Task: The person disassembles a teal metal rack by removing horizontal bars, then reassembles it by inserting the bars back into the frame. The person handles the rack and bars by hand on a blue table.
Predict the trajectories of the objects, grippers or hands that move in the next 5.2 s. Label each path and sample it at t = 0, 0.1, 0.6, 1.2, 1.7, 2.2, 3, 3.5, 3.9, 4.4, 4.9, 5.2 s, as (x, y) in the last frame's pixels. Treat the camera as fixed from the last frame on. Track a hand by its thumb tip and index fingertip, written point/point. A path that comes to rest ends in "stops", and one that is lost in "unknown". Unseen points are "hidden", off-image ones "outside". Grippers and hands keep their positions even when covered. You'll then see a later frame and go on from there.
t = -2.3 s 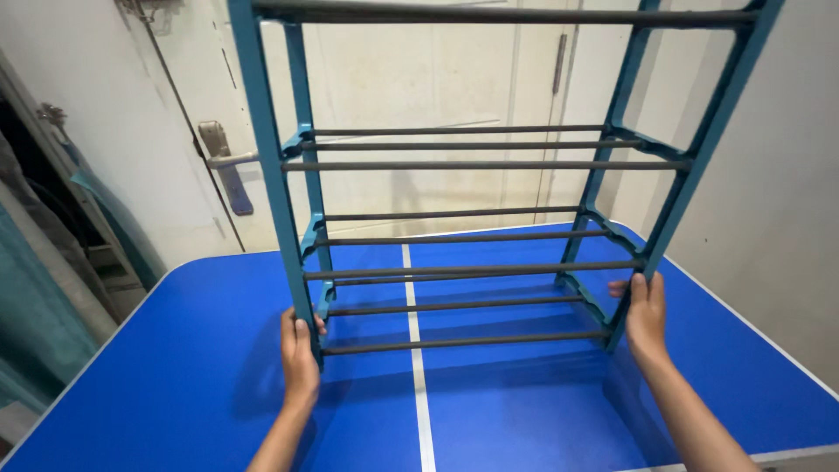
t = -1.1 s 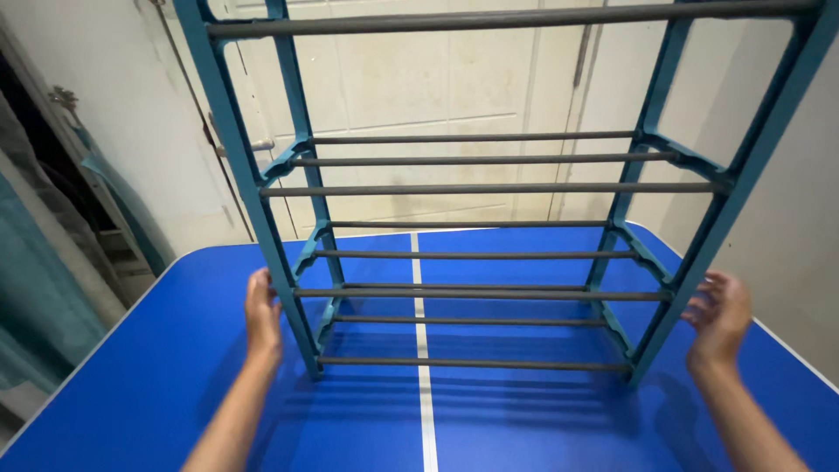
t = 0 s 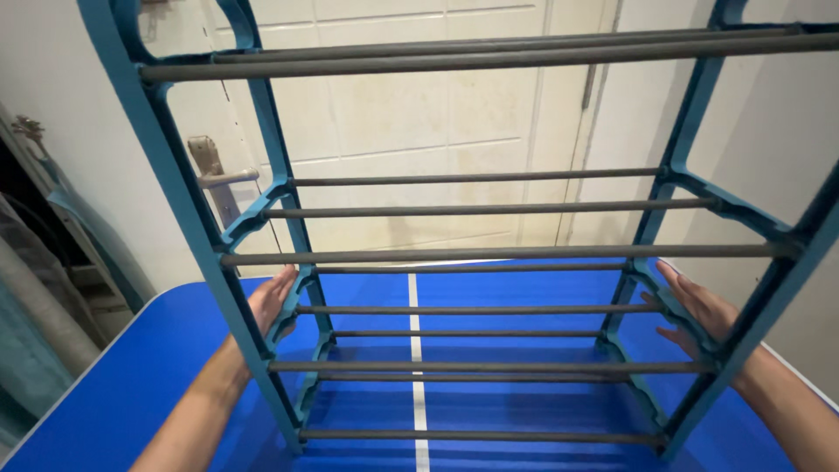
teal shoe rack: (488, 249) (487, 247) (480, 250) (485, 257) (487, 234) (477, 236) (475, 225) (479, 226) (477, 241) stops
dark gray metal bar: (480, 437) (480, 433) (477, 432) (481, 444) (487, 414) (480, 411) (482, 390) (482, 399) stops
dark gray metal bar: (490, 367) (488, 363) (480, 360) (485, 371) (487, 336) (481, 336) (485, 314) (484, 321) (487, 337) stops
dark gray metal bar: (472, 378) (472, 375) (475, 376) (479, 386) (480, 364) (474, 360) (472, 345) (474, 354) stops
left hand: (282, 274)/(296, 266) (282, 274)/(295, 265) (167, 166)/(219, 163) (191, 177)/(248, 163) (263, 290)/(288, 272) (304, 358)/(320, 345) (276, 366)/(304, 354) (288, 380)/(277, 370) (404, 375)/(384, 342) (458, 378)/(450, 332) (457, 382)/(443, 335) (455, 384)/(440, 335)
right hand: (681, 274)/(658, 267) (683, 273)/(657, 262) (816, 153)/(749, 149) outside/(765, 146) (747, 288)/(706, 268) (673, 348)/(633, 340) (681, 364)/(661, 357) (667, 390)/(685, 372) (562, 372)/(599, 330) (495, 375)/(505, 331) (507, 383)/(516, 338) (510, 387)/(520, 336)

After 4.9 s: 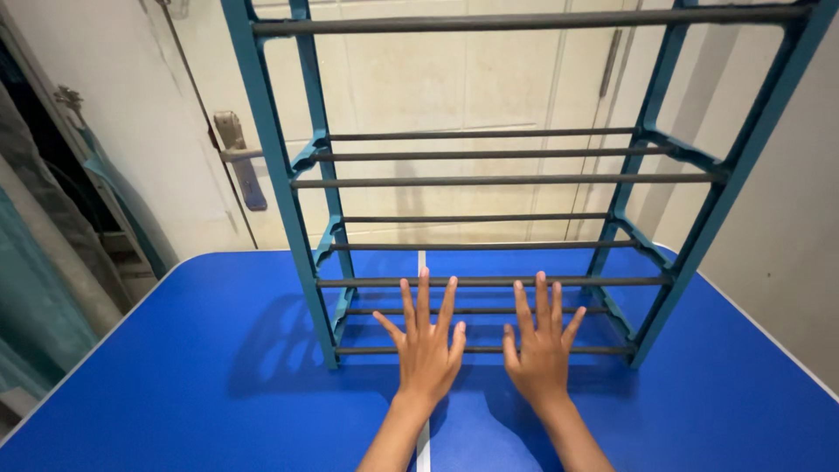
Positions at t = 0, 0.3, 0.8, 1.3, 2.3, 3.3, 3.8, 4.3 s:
left hand: (463, 323)/(453, 280) (462, 324)/(450, 279) (460, 325)/(452, 280) (407, 309)/(394, 275) (329, 316)/(339, 322) (328, 320)/(338, 327) (327, 317)/(333, 326) (320, 312)/(322, 317)
right hand: (508, 328)/(518, 284) (510, 331)/(522, 283) (512, 334)/(521, 285) (504, 339)/(508, 293) (349, 349)/(349, 332) (339, 356)/(357, 347) (353, 361)/(347, 337) (468, 340)/(460, 327)

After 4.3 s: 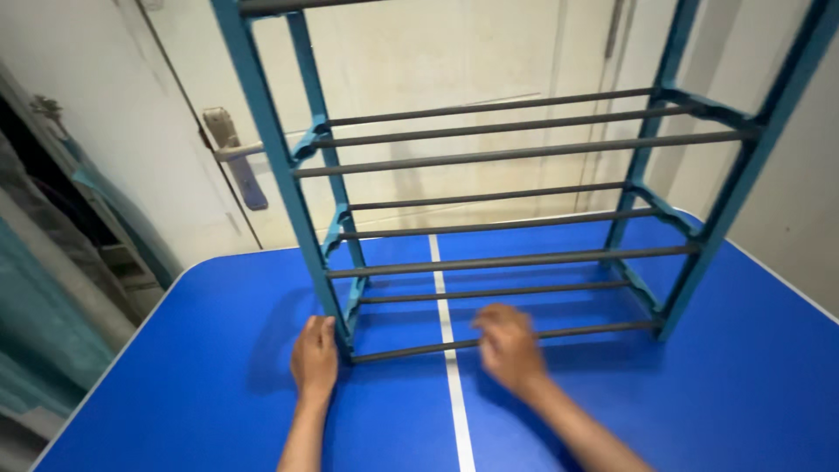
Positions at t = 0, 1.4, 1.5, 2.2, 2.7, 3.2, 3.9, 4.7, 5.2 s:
teal shoe rack: (501, 173) (479, 180) (480, 179) (483, 181) (489, 180) (500, 184) stops
dark gray metal bar: (505, 341) (479, 343) (478, 344) (479, 353) (483, 354) (497, 356) (660, 338) (663, 349) (674, 336)
left hand: (329, 319)/(332, 323) (635, 339)/(624, 325) (631, 340)/(622, 325) (632, 340)/(622, 325) (625, 351)/(626, 323) (639, 354)/(639, 331) (646, 351)/(633, 340) (683, 398)/(676, 379) (639, 353)/(638, 350)
right hand: (490, 339)/(480, 326) (633, 350)/(631, 335) (633, 349)/(631, 336) (634, 349)/(631, 336) (640, 346)/(645, 331) (649, 343)/(649, 339) (722, 319)/(719, 321) (672, 341)/(685, 312) (674, 356)/(670, 336)

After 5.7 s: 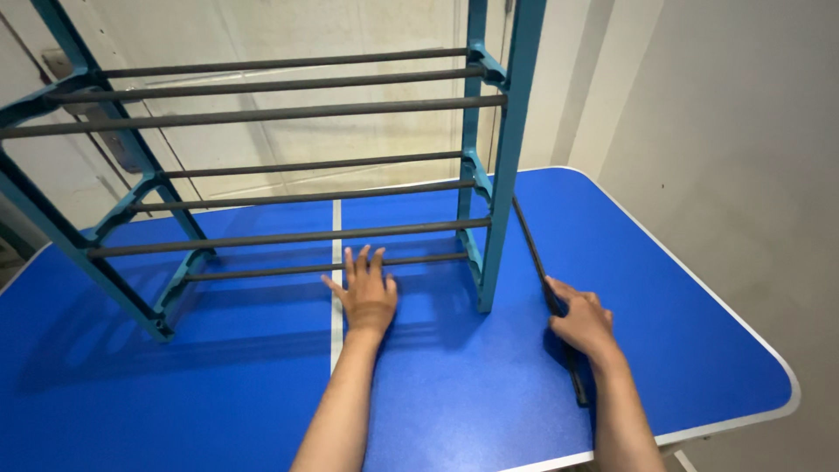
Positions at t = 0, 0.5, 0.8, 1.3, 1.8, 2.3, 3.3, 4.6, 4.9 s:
teal shoe rack: (291, 144) (291, 144) (318, 156) (317, 155) (329, 154) (328, 152) (326, 158) (340, 154) (329, 159)
dark gray metal bar: (291, 237) (291, 237) (291, 237) (324, 254) (337, 252) (336, 251) (329, 272) (301, 272) (321, 269)
left hand: (390, 278)/(383, 251) (395, 276)/(399, 267) (430, 285)/(437, 269) (527, 247)/(520, 221) (533, 244)/(508, 237) (534, 245)/(501, 242) (448, 276)/(446, 255) (151, 307)/(149, 290) (151, 309)/(150, 290)
right hand: (558, 317)/(551, 279) (537, 293)/(535, 272) (520, 292)/(521, 274) (518, 290)/(522, 276) (522, 288)/(523, 279) (524, 285)/(524, 283) (522, 284)/(523, 281) (210, 292)/(191, 261) (131, 294)/(130, 270)

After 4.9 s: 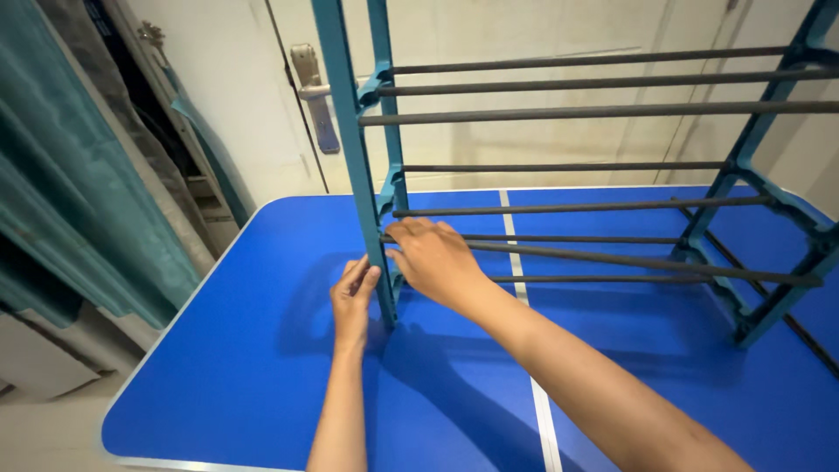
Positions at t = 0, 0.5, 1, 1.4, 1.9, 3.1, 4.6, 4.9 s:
dark gray metal bar: (593, 258) (606, 255) (573, 303) (580, 313) (498, 299) (784, 250) (749, 293) (749, 293)
left hand: (378, 269)/(375, 252) (381, 270)/(377, 252) (394, 276)/(383, 262) (423, 283)/(426, 278) (348, 271)/(353, 269) (592, 307)/(600, 271) (583, 304)/(586, 274) (607, 306)/(606, 276)
right hand: (393, 253)/(393, 233) (389, 250)/(398, 234) (433, 274)/(429, 251) (458, 295)/(456, 275) (655, 328)/(661, 322) (801, 332)/(818, 315) (746, 340)/(764, 314) (733, 331)/(755, 312)

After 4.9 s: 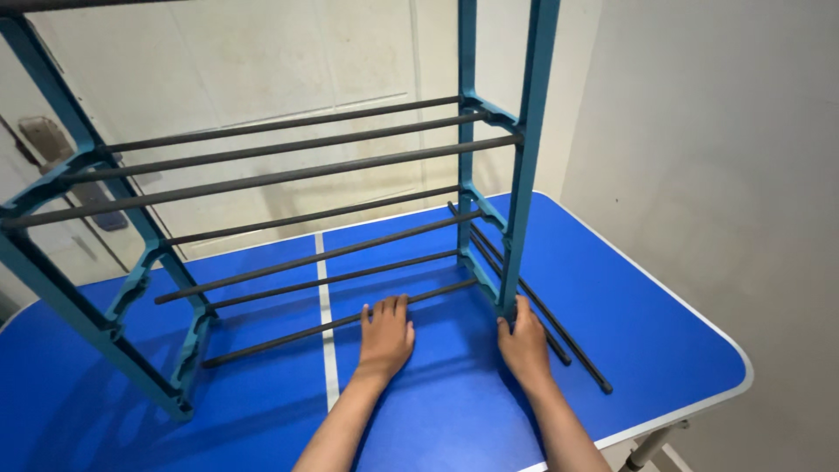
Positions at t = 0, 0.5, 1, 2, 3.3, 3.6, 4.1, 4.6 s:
dark gray metal bar: (343, 321) (340, 314) (340, 319) (334, 352) (345, 342) (477, 149) (410, 321) (613, 152)
left hand: (412, 323)/(405, 295) (475, 285)/(469, 279) (476, 282)/(468, 276) (415, 331)/(414, 308) (380, 356)/(396, 339) (387, 365)/(405, 339) (379, 361)/(394, 333) (378, 360)/(392, 330)
right hand: (500, 318)/(511, 297) (497, 318)/(507, 298) (499, 315)/(507, 296) (499, 317)/(508, 295) (500, 316)/(503, 310) (520, 303)/(522, 304) (532, 323)/(523, 325) (547, 314)/(541, 308)

